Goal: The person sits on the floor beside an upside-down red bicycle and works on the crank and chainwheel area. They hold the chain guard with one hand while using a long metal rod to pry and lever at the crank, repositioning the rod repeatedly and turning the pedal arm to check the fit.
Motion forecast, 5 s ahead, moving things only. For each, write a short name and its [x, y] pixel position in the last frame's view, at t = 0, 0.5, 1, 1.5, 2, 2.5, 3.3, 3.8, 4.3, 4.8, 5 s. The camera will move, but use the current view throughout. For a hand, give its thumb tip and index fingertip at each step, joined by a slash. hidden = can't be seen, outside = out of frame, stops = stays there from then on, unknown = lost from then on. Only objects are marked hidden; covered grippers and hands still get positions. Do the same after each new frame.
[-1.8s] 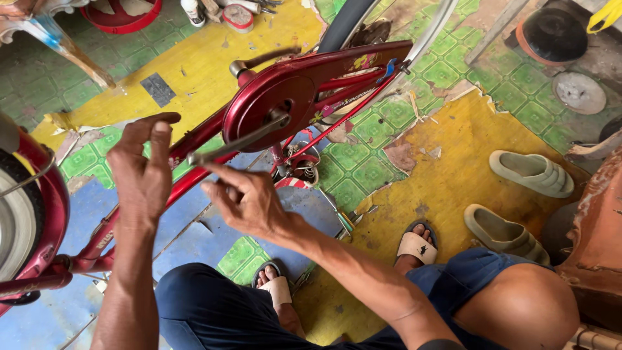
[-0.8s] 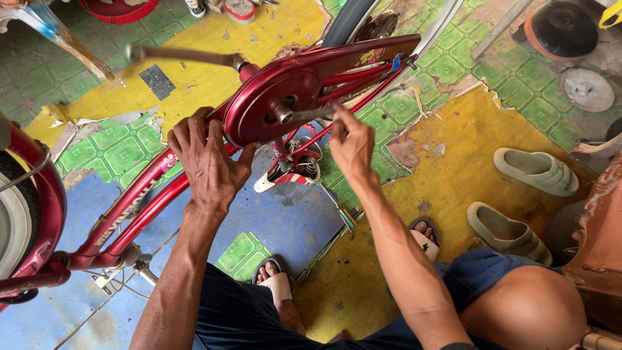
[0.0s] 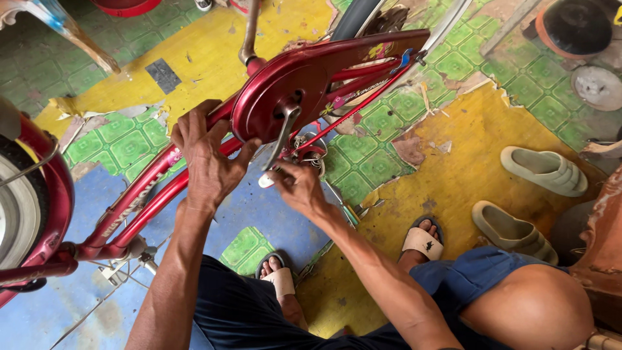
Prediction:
metal bicycle crank arm: [282, 139] [250, 132] [304, 77] [323, 92] [309, 123] [273, 143] [246, 125] [298, 50] [327, 82] [314, 114] [303, 130]
left hand: [259, 147]/[235, 127] [196, 106]/[219, 104] [229, 127]/[219, 111] [285, 152]/[273, 135] [273, 160]/[269, 128] [251, 148]/[266, 134] [314, 126]/[304, 118] [310, 118]/[303, 118] [301, 134]/[287, 130] [269, 155]/[260, 145] [260, 163]/[253, 154]
right hand: [273, 177]/[270, 166] [228, 179]/[219, 150] [314, 78]/[301, 41] [354, 89]/[358, 51] [322, 147]/[324, 126] [265, 176]/[261, 170] [240, 136]/[220, 143] [308, 62]/[288, 36] [358, 66]/[361, 35] [333, 131]/[342, 105] [309, 152]/[311, 134]

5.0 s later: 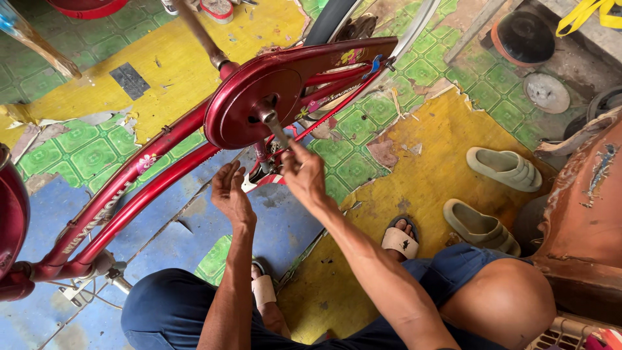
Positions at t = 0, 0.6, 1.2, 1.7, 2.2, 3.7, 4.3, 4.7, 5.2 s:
metal bicycle crank arm: [279, 134] [227, 146] [222, 134] [222, 134] [222, 134] [299, 81] [295, 122] [292, 125] [285, 134]
left hand: [237, 169]/[229, 159] [209, 170]/[208, 163] [213, 117]/[188, 91] [227, 116]/[206, 102] [225, 112]/[207, 102] [224, 130]/[204, 100] [225, 129]/[204, 100] [225, 130]/[203, 100] [226, 130]/[198, 97]
right hand: [286, 156]/[287, 138] [207, 187]/[204, 174] [293, 66]/[302, 42] [287, 69]/[294, 46] [287, 67]/[292, 43] [326, 22]/[326, 18] [320, 130]/[313, 125] [299, 136]/[305, 130] [285, 145]/[292, 145]

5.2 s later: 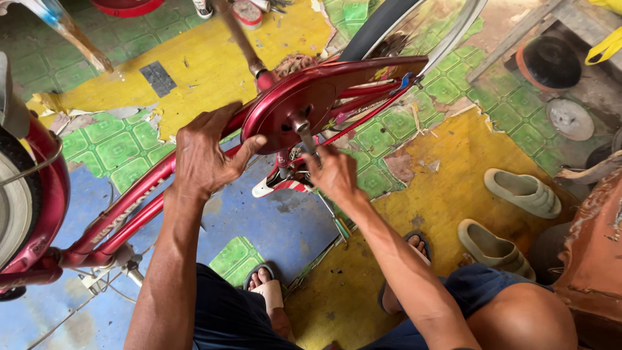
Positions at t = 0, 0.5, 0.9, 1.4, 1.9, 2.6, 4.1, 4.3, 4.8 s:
metal bicycle crank arm: [308, 142] [273, 154] [285, 151] [292, 144] [292, 145] [288, 148] [280, 165] stops
left hand: [263, 137]/[238, 103] [241, 125]/[245, 126] [240, 124]/[244, 128] [281, 146]/[248, 125] [262, 130]/[252, 123] [258, 128]/[252, 117] [334, 91]/[329, 71] [335, 95]/[331, 71] [337, 98]/[333, 71]
right hand: [309, 154]/[316, 154] [236, 185]/[239, 193] [257, 177]/[260, 181] [279, 173]/[285, 176] [275, 174]/[282, 177] [270, 176]/[277, 179] [262, 187]/[271, 185] [256, 188]/[272, 189] [250, 188]/[267, 189]

